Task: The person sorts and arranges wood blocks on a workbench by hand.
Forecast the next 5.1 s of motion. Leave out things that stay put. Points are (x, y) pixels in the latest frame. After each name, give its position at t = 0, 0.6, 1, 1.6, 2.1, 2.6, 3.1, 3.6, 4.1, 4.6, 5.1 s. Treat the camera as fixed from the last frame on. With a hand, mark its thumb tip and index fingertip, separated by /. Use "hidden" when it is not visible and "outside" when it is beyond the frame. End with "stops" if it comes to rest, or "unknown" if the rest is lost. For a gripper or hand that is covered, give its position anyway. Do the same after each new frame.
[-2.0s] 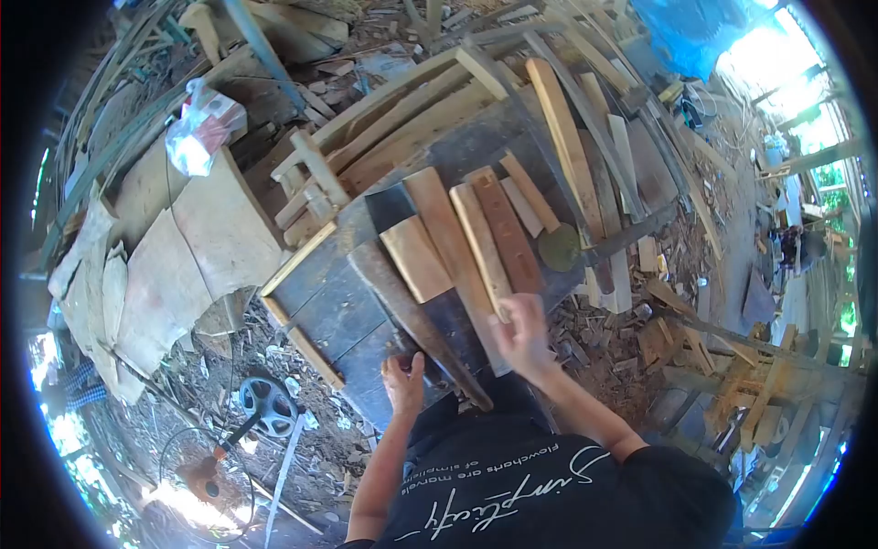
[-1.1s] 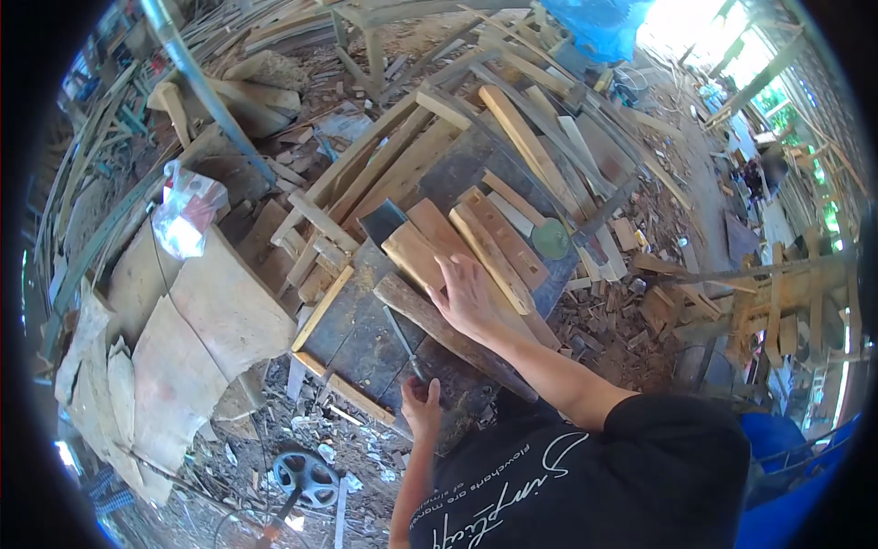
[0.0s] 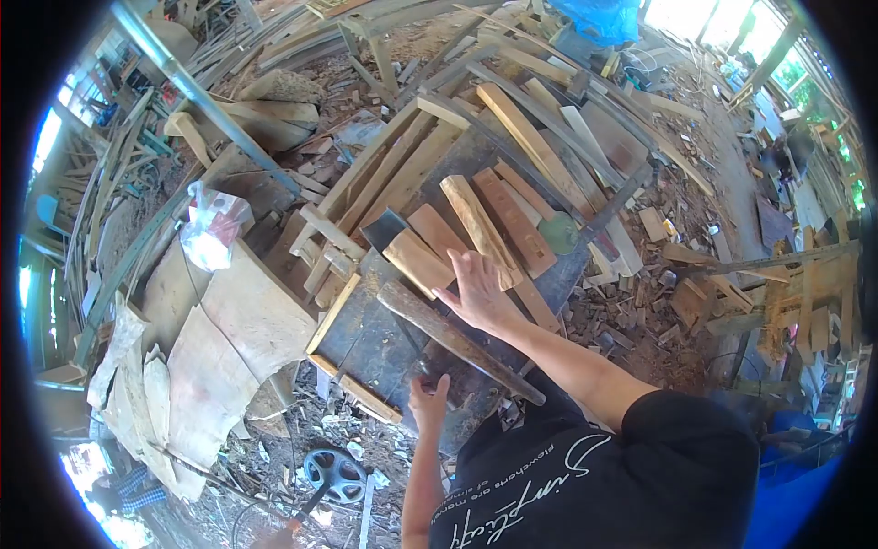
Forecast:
wooden sanding block: (417, 262) (404, 250) (409, 372) (391, 385) (389, 374) (385, 377) (382, 380) stops
wooden frame saw: (549, 126) (549, 126) (549, 126) (549, 126) (549, 126) (549, 126) (549, 126) (549, 126) (558, 124) (570, 105) (557, 94)
left hand: (446, 377)/(426, 379) (438, 400)/(415, 396) (354, 363)/(368, 350) (368, 389)/(382, 379) (385, 380)/(376, 371) (379, 380)/(355, 382) (377, 378)/(358, 386) (377, 378)/(366, 385) stops
right hand: (440, 288)/(453, 249) (388, 261)/(396, 228) (404, 395)/(389, 354) (358, 392)/(346, 350) (412, 383)/(424, 352) (433, 389)/(442, 367) (556, 214)/(563, 203) (577, 171)/(583, 151) (595, 249)/(607, 234) (639, 212)/(646, 196) (626, 191)/(632, 177)

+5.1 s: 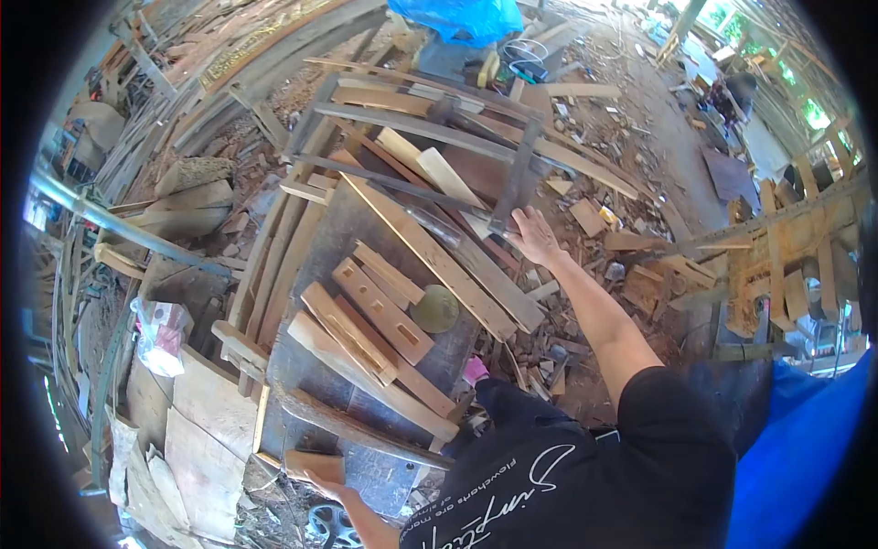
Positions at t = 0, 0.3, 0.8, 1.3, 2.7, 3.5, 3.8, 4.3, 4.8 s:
wooden sanding block: (314, 467) (314, 466) (314, 465) (318, 464) (284, 518) (309, 531) (303, 516) (278, 515) (320, 511)
long golden wooden beam: (428, 255) (428, 255) (412, 246) (402, 245) (316, 479) (301, 488) (306, 483) (274, 515) (255, 545)
left hand: (305, 468)/(307, 467) (304, 466)/(306, 465) (304, 470)/(306, 469) (309, 469)/(306, 467) (277, 525)/(280, 518) (302, 537)/(305, 530) (294, 522)/(298, 514) (271, 520)/(272, 506) (332, 522)/(323, 502)
right hand: (510, 236)/(514, 216) (509, 255)/(518, 238) (457, 309)/(467, 278) (447, 293)/(451, 273) (430, 508)/(414, 481) (413, 507)/(385, 491) (419, 519)/(393, 507) (362, 529)/(346, 508) (338, 539)/(317, 506)

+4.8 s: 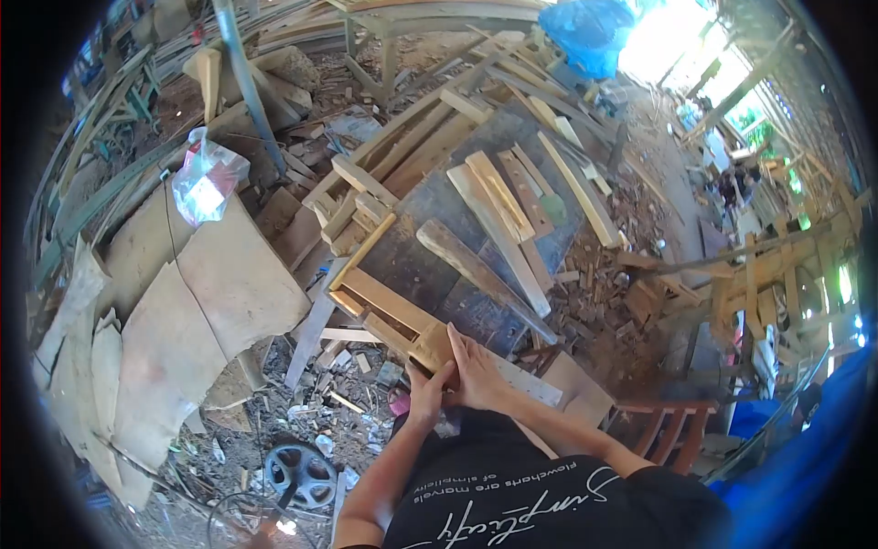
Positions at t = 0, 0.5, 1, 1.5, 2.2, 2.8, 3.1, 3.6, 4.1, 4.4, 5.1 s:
wooden sanding block: (435, 349) (474, 309) (469, 316) (528, 332) (524, 277) (526, 231) (525, 231) (534, 305) (454, 332) (370, 293) (399, 313)
long golden wooden beam: (412, 317) (412, 317) (412, 317) (412, 317) (412, 317) (412, 317) (412, 317) (488, 360) (417, 342) (415, 339) (372, 310)
rough dark tapered stick: (484, 279) (484, 279) (484, 279) (484, 279) (479, 254) (489, 218) stops
tapered pale brown plank: (499, 237) (499, 237) (499, 237) (499, 237) (499, 237) (509, 210) stops
narrow brown wooden slat: (535, 264) (535, 264) (535, 264) (535, 264) (535, 264) (555, 236) (556, 238) (556, 238) (556, 238) hidden hidden
left hand: (449, 364)/(425, 351) (464, 307)/(470, 305) (459, 307)/(468, 304) (422, 380)/(431, 382) (484, 269)/(496, 242) (490, 232)/(501, 204) (510, 310)/(512, 279) (549, 414)/(535, 393) (538, 383)/(536, 363) (536, 365)/(539, 353) (536, 373)/(538, 357)
right hand: (440, 398)/(457, 323) (465, 349)/(493, 286) (454, 347)/(498, 289) (515, 348)/(542, 307) (517, 299)/(517, 262) (517, 256)/(520, 215) (515, 256)/(520, 217) (526, 322)/(534, 275) (453, 355)/(440, 323) (375, 315)/(355, 284) (403, 336)/(384, 305)

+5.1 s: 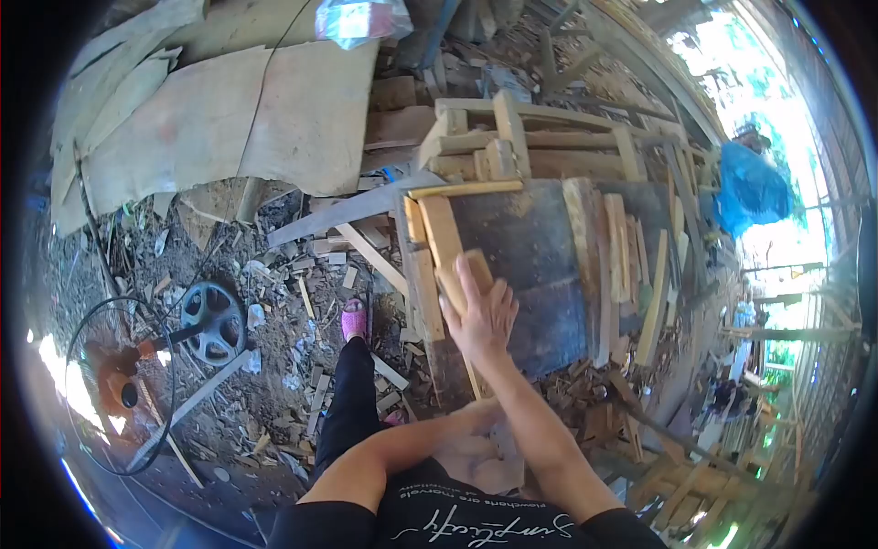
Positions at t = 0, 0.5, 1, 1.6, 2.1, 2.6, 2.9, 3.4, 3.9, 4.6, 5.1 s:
wooden sanding block: (465, 279) (464, 265) (437, 174) (473, 308) (458, 242) (434, 190) (451, 230) (466, 275) (472, 293) (457, 243) (440, 207)
long golden wooden beam: (450, 254) (462, 324) (472, 310) (457, 269) (471, 335) (470, 317) (473, 341) (447, 245) (446, 248) (472, 338) (471, 320)
left hand: (509, 423)/(521, 410) (493, 421)/(510, 411) (502, 418)/(510, 412) (502, 433)/(515, 419) (498, 417)/(515, 403) (489, 428)/(510, 407) (495, 423)/(518, 402) (501, 436)/(517, 411) (492, 423)/(515, 405) stops
right hand: (447, 302)/(460, 259) (447, 285)/(464, 238) (420, 194)/(438, 147) (454, 329)/(472, 286) (441, 263)/(458, 216) (421, 211)/(437, 161) (436, 255)/(454, 202) (447, 299)/(464, 253) (453, 317)/(468, 270) (440, 269)/(459, 217) (426, 225)/(443, 173)

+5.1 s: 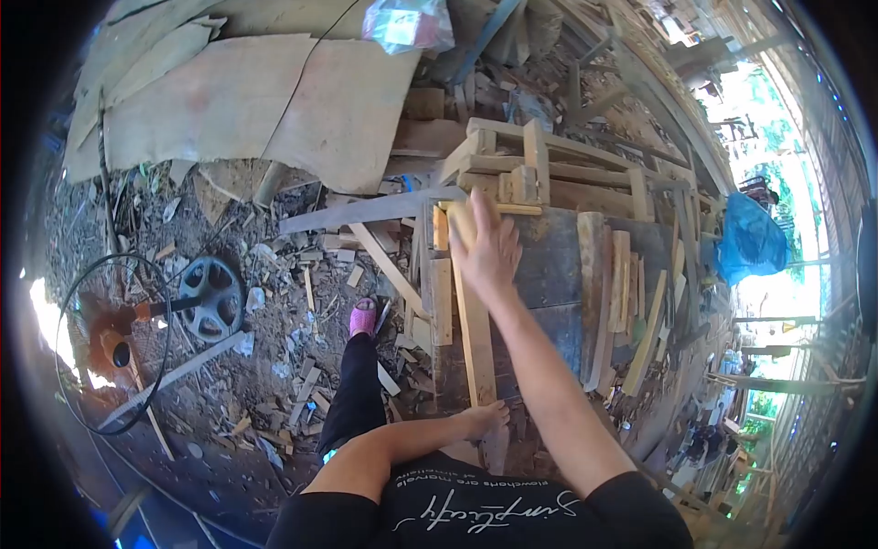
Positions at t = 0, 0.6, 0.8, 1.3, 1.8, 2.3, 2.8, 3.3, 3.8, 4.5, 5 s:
wooden sanding block: (471, 221) (483, 328) (468, 220) (486, 355) (476, 204) (474, 280) (486, 311) (465, 183) (485, 330) (491, 336) (471, 177)
long golden wooden beam: (475, 332) (467, 273) (476, 334) (467, 286) (473, 328) (476, 370) (462, 264) (474, 319) (466, 274) (466, 287) (471, 325)
left hand: (482, 433)/(499, 424) (506, 444)/(513, 431) (489, 430)/(497, 422) (504, 438)/(506, 429) (474, 439)/(500, 422) (479, 439)/(503, 425) (470, 442)/(501, 425) (472, 441)/(494, 424) (487, 462)/(515, 434) (485, 458)/(516, 427) (480, 450)/(503, 422)
right hand: (454, 236)/(478, 191) (464, 346)/(486, 308) (452, 234)/(471, 189) (468, 374)/(488, 339) (458, 220)/(482, 175) (456, 299)/(477, 258) (469, 335)/(488, 294) (449, 206)/(466, 161) (465, 354)/(481, 315) (473, 356)/(493, 320) (451, 200)/(474, 155)

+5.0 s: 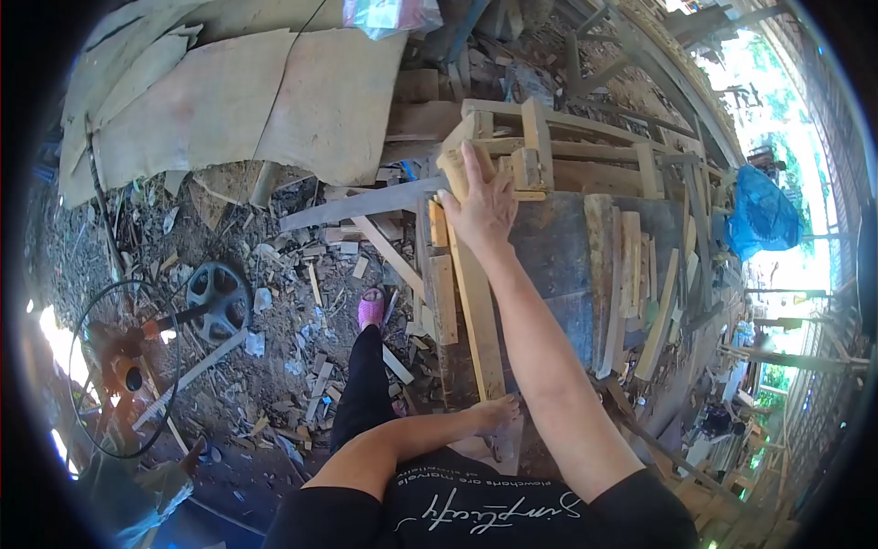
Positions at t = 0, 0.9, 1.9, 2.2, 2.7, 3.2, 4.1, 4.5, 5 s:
wooden sanding block: (465, 169) (467, 192) (503, 297) (574, 420) (558, 454) (551, 445) (520, 391) (465, 219) (487, 341)
long golden wooden beam: (479, 316) (478, 321) (477, 315) (481, 330) (482, 345) (481, 341) (476, 345) (476, 339) (469, 286)
left hand: (493, 443)/(515, 414) (487, 446)/(513, 415) (489, 451)/(509, 420) (491, 404)/(507, 393) (497, 412)/(509, 408) (476, 414)/(503, 405) (487, 379)/(426, 343) (490, 383)/(433, 344) (490, 382)/(443, 344)
right hand: (445, 194)/(467, 144) (451, 218)/(469, 167) (488, 320)/(506, 277) (557, 423)/(595, 397) (543, 459)/(582, 442) (534, 450)/(578, 428) (498, 403)/(541, 368) (448, 235)/(472, 191) (469, 359)/(486, 320)

